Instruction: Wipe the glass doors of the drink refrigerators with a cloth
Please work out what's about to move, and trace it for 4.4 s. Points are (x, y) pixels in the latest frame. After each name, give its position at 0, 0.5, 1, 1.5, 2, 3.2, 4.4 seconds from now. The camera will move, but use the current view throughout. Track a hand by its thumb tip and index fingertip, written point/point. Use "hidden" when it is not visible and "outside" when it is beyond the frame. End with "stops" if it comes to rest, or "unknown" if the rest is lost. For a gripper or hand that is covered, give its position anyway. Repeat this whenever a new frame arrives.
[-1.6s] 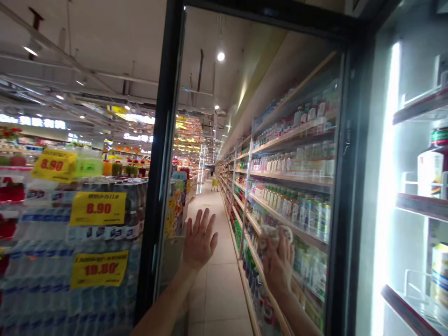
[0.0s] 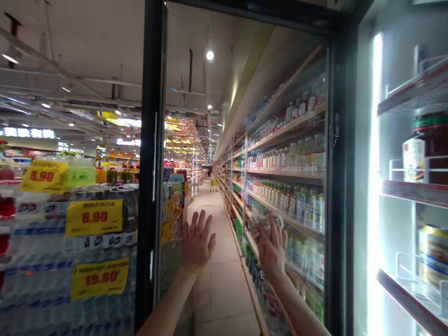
crumpled light cleaning cloth: (267, 228) (285, 226) (277, 219) (272, 216) (276, 208) (243, 213) (312, 194)
right hand: (262, 238)/(257, 225) (277, 237)/(275, 222) (273, 228)/(269, 214) (267, 227)/(263, 214) (269, 219)/(266, 206) (247, 223)/(239, 215) (300, 201)/(301, 189)

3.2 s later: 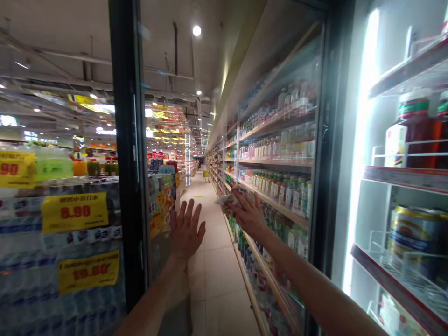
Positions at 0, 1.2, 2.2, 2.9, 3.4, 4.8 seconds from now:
crumpled light cleaning cloth: (233, 201) (300, 181) (306, 189) (228, 197) (275, 196) (231, 217)
right hand: (237, 211)/(229, 203) (288, 187)/(290, 176) (296, 194)/(299, 182) (233, 208)/(225, 200) (270, 205)/(266, 193) (236, 227)/(226, 218)

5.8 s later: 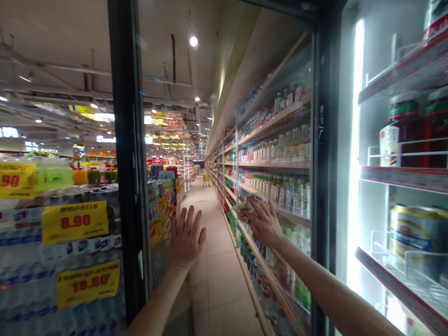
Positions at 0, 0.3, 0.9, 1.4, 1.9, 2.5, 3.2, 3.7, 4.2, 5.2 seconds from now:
crumpled light cleaning cloth: (251, 208) (283, 176) (239, 195) (225, 196) (220, 204) (201, 235) (236, 192) (255, 194) (271, 207) (249, 212)
right hand: (254, 219)/(245, 209) (273, 185)/(273, 173) (240, 205)/(232, 197) (232, 206)/(223, 198) (224, 212)/(214, 206) (206, 241)/(197, 239) (231, 210)/(225, 199) (245, 207)/(240, 197) (266, 217)/(263, 203) (252, 220)/(245, 210)

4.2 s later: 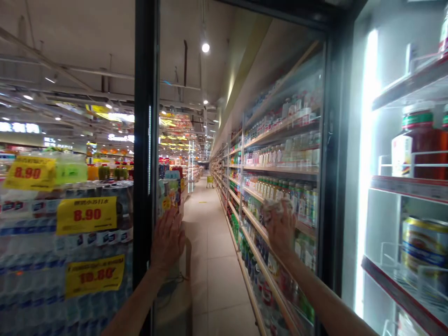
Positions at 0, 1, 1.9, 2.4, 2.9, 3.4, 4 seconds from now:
crumpled light cleaning cloth: (277, 211) (254, 215) (308, 190) (313, 239) (309, 233) (289, 209) (237, 211)
left hand: (182, 229)/(181, 214) (184, 230)/(180, 215) (213, 218)/(215, 202) (220, 244)/(228, 230) (221, 246)/(229, 232) (222, 247)/(227, 233) (239, 223)/(242, 208)
right hand: (271, 221)/(268, 207) (257, 223)/(250, 213) (298, 194)/(302, 183) (301, 242)/(307, 230) (296, 237)/(300, 224) (278, 219)/(278, 208) (244, 226)/(246, 203)

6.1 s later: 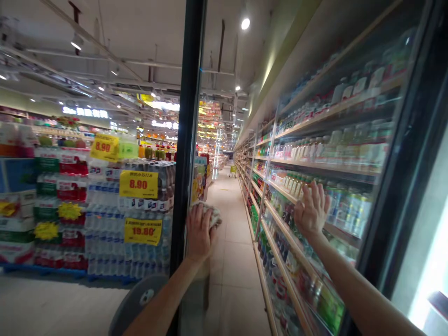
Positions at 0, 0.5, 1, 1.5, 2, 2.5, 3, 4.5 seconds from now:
crumpled light cleaning cloth: (205, 217) (225, 192) (241, 196) (266, 206) (265, 190) (267, 177) (258, 157) (239, 176)
left hand: (213, 229)/(213, 214) (232, 205)/(234, 190) (245, 206)/(250, 191) (266, 217)/(278, 207) (267, 202)/(279, 190) (270, 188)/(279, 175) (266, 169)/(271, 154) (247, 191)/(250, 176)

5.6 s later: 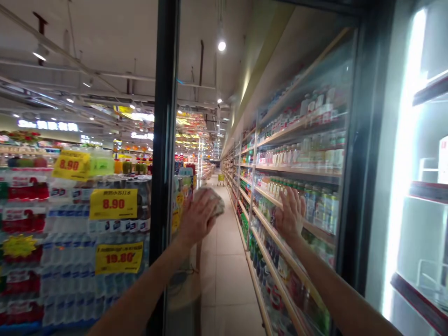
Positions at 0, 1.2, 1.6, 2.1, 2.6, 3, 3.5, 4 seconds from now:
crumpled light cleaning cloth: (209, 203) (255, 220) (250, 200) (265, 208) (241, 217) (224, 233) (221, 230) (213, 193)
left hand: (216, 216)/(220, 201) (253, 230)/(264, 222) (254, 211)/(262, 197) (269, 218)/(277, 207) (243, 227)/(254, 215) (224, 239)/(232, 227) (222, 239)/(232, 227) (218, 208)/(224, 193)

